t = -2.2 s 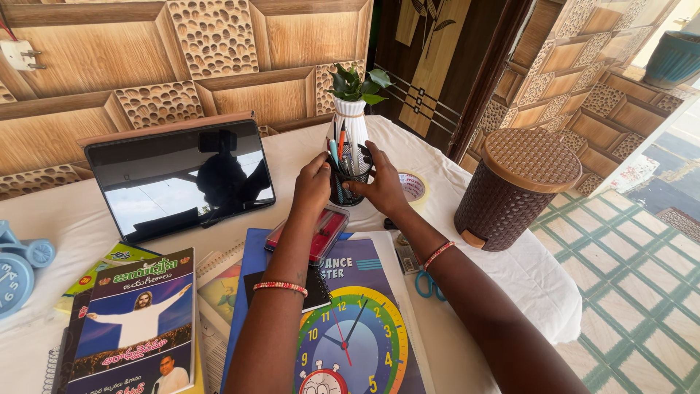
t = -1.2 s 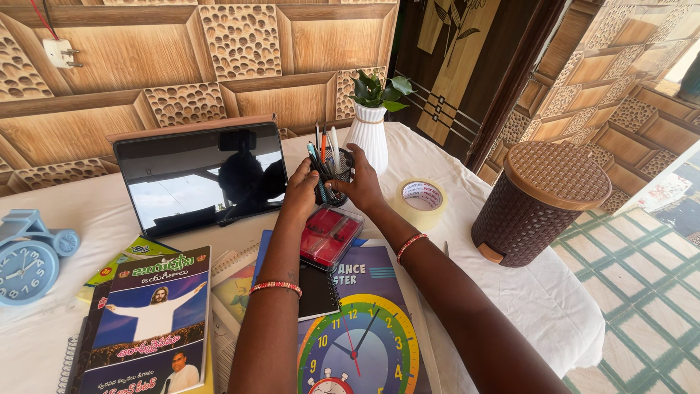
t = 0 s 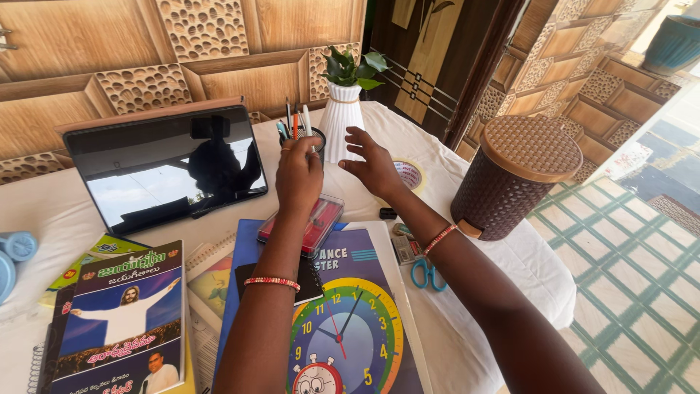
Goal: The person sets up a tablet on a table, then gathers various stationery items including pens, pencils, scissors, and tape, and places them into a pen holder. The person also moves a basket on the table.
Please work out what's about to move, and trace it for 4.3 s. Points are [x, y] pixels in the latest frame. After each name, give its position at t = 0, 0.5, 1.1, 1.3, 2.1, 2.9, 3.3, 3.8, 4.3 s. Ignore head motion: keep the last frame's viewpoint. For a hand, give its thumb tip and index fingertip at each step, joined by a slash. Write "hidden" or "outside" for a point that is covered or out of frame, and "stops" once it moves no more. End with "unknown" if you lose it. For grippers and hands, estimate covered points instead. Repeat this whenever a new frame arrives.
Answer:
black mesh pen holder with pens: [303, 148] [310, 161] stops
blue-handled scissors: [425, 269] [425, 269] [425, 269] [432, 267] [442, 269] [417, 202] [409, 186] [402, 179] [403, 180]
left hand: [314, 153]/[318, 142] [405, 206]/[403, 200] [425, 277]/[426, 252] [422, 284]/[424, 253] [435, 272]/[428, 255] [417, 229]/[412, 196] [409, 214]/[402, 183] [404, 204]/[392, 178] [402, 204]/[391, 177]
right hand: [341, 166]/[350, 131] [420, 213]/[416, 194] [431, 268]/[443, 254] [432, 272]/[446, 265] [445, 263]/[444, 261] [425, 196]/[425, 193] [415, 181]/[415, 177] [413, 182]/[412, 167] [415, 183]/[415, 173]

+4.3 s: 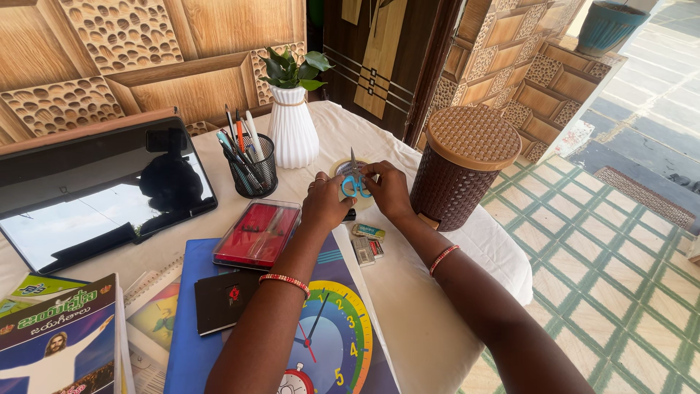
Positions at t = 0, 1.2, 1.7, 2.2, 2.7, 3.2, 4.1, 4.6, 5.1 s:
left hand: [355, 202]/[342, 177] [340, 203]/[321, 171] [341, 207]/[320, 172] [344, 198]/[319, 168] [350, 196]/[353, 175] [353, 205]/[353, 190] [443, 204]/[410, 148] [457, 202]/[431, 148] [457, 201]/[430, 147]
right hand: [365, 180]/[364, 170] [377, 167]/[376, 163] [375, 166]/[374, 162] [367, 174]/[373, 162] [359, 188]/[363, 187] [360, 203]/[359, 197] [470, 218]/[501, 202] [452, 210]/[502, 165] [444, 207]/[501, 161]

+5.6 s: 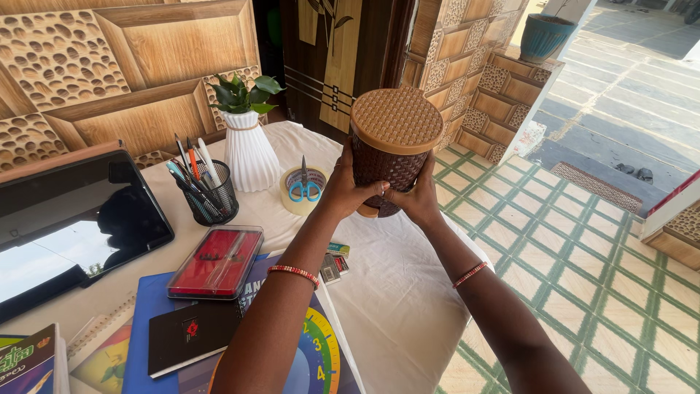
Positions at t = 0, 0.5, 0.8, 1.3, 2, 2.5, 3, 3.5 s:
brown woven basket with tan lid: [390, 151] [364, 114] [350, 113] [323, 111] [305, 112] stops
white ribbed vase with green leaves: [250, 151] [250, 151] [250, 151] [250, 151] [250, 151] [242, 130] [238, 130] [224, 128]
left hand: [389, 185]/[350, 134] [330, 174]/[304, 144] [334, 186]/[299, 152] [330, 167]/[299, 130] [308, 162]/[283, 128] [275, 153]/[273, 140] [266, 171]/[261, 157] [258, 173]/[252, 155]
right hand: [379, 190]/[429, 142] [347, 144]/[401, 106] [336, 141]/[382, 108] [313, 141]/[354, 106] [312, 141]/[337, 116] [287, 139]/[280, 135] [281, 156]/[276, 149] [294, 141]/[288, 142]

